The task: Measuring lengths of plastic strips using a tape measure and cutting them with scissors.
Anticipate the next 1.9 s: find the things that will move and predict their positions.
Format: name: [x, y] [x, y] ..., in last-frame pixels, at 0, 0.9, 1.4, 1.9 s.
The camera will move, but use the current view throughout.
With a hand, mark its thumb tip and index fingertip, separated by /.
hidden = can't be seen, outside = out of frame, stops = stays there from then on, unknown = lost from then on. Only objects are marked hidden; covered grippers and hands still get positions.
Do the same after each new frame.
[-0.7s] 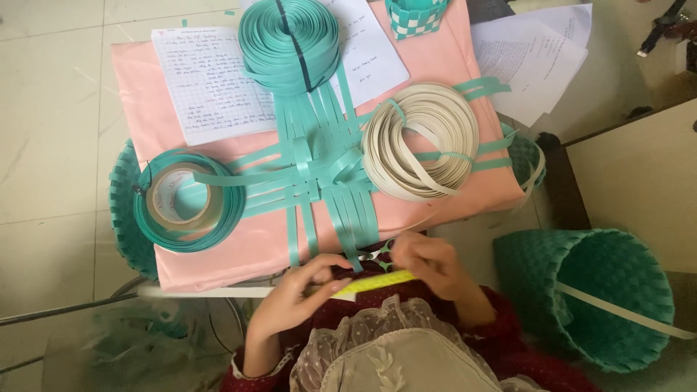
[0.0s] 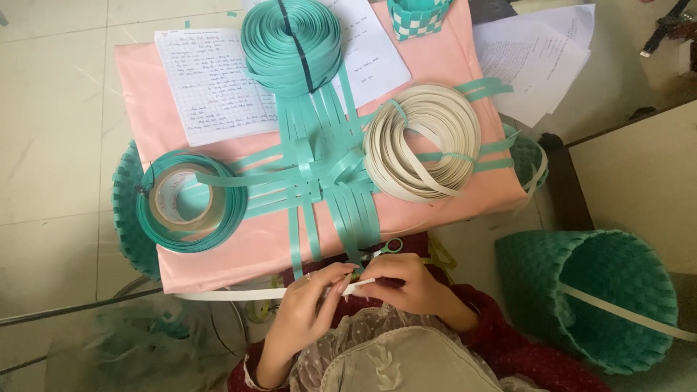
white plastic strip: [267, 294] [206, 328] [304, 317] [347, 306]
yellow tape measure: [353, 278] [338, 280] stops
left hand: [342, 288]/[351, 270] [256, 273]/[278, 222] [293, 283]/[337, 297] [339, 369]/[320, 370]
right hand: [357, 296]/[359, 287] [364, 274]/[376, 292] [391, 249]/[395, 267] [364, 349]/[325, 277]

